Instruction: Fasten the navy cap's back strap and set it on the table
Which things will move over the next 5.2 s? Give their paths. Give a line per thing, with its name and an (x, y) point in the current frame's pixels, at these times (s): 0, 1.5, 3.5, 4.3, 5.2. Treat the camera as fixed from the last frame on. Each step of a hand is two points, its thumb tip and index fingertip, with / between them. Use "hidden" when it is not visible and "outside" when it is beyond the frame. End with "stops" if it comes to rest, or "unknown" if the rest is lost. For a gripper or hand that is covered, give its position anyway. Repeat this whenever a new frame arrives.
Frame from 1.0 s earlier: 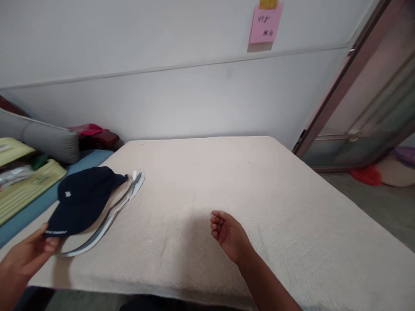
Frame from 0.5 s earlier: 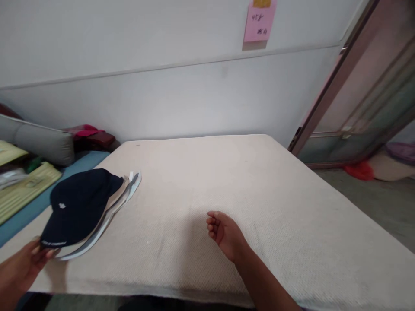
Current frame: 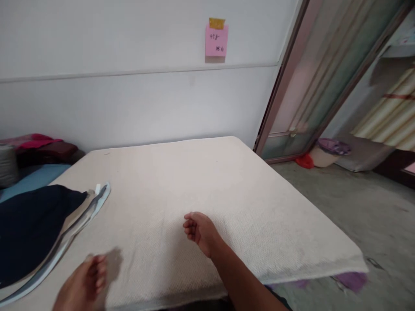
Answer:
navy baseball cap: (31, 227) (31, 227) hidden (203, 233) (176, 254)
right hand: (190, 212)/(188, 217) (252, 163)/(215, 194) (172, 236)/(173, 242) (220, 213)/(213, 206) (207, 216)/(194, 217)

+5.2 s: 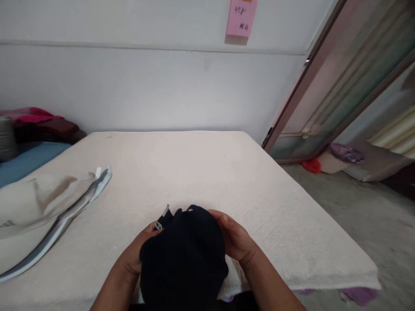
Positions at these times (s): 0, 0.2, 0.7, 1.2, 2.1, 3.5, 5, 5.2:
navy baseball cap: (184, 257) (188, 267) (192, 260) (195, 263) (197, 272) (197, 281) stops
left hand: (165, 230)/(162, 229) (176, 237)/(175, 232) (183, 226)/(188, 222) (185, 215)/(187, 216) (188, 221)/(193, 219) (192, 226)/(191, 226) stops
right hand: (220, 215)/(203, 215) (217, 219)/(208, 211) (224, 209)/(222, 205) (224, 196)/(214, 199) (210, 214)/(213, 221) (206, 225)/(203, 230) (201, 225)/(201, 230) (200, 226)/(201, 232)

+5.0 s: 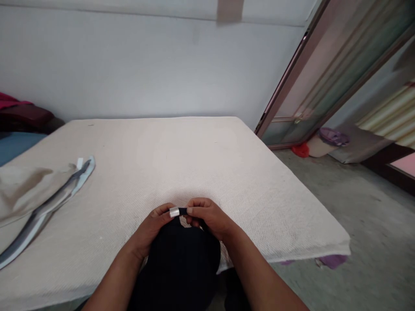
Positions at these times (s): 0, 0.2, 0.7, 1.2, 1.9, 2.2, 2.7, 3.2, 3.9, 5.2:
left hand: (177, 211)/(177, 212) (179, 214)/(178, 214) (179, 216)/(180, 217) (180, 217)/(180, 214) (180, 220)/(180, 214) (183, 224)/(183, 222) (182, 214)/(178, 226) (174, 214)/(181, 213) (184, 220)/(187, 227) (182, 217)/(184, 219)

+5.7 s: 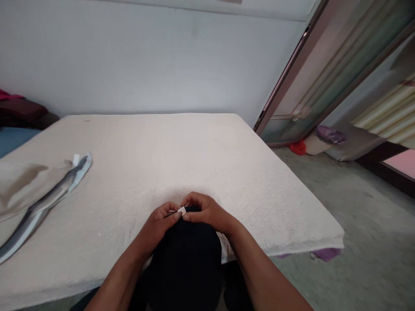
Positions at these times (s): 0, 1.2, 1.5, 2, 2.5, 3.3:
left hand: (182, 212)/(181, 216) (183, 218)/(177, 220) (183, 221)/(176, 223) (178, 216)/(179, 213) (181, 213)/(180, 221) (183, 213)/(180, 223)
right hand: (185, 217)/(183, 208) (187, 208)/(187, 205) (186, 209)/(184, 205) (187, 208)/(183, 205) (187, 205)/(186, 204) (185, 208)/(183, 208)

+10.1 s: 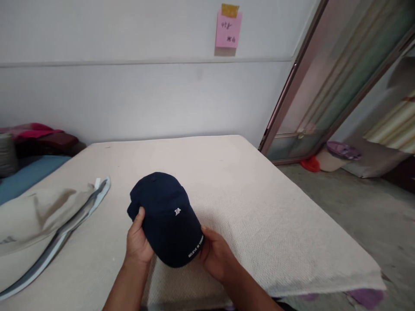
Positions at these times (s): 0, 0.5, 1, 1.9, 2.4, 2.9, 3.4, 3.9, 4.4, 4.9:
navy baseball cap: (165, 217) (167, 214) (167, 212) (239, 159) (239, 158) (236, 160) stops
beige baseball cap: (38, 220) (38, 220) (38, 220) (38, 220) (38, 220) (38, 220) (38, 220) outside hidden hidden
left hand: (143, 211)/(147, 197) (148, 214)/(146, 198) (146, 211)/(149, 199) (179, 216)/(187, 208) (181, 215)/(188, 208) (135, 217)/(138, 215) (42, 259)/(39, 258) (19, 270)/(20, 270) (0, 267)/(11, 260) (1, 254)/(10, 246)
right hand: (201, 225)/(195, 224) (200, 222)/(195, 220) (204, 223)/(200, 224) (258, 165)/(254, 164) (257, 171)/(257, 170) (236, 200)/(236, 199) (228, 203)/(229, 200) stops

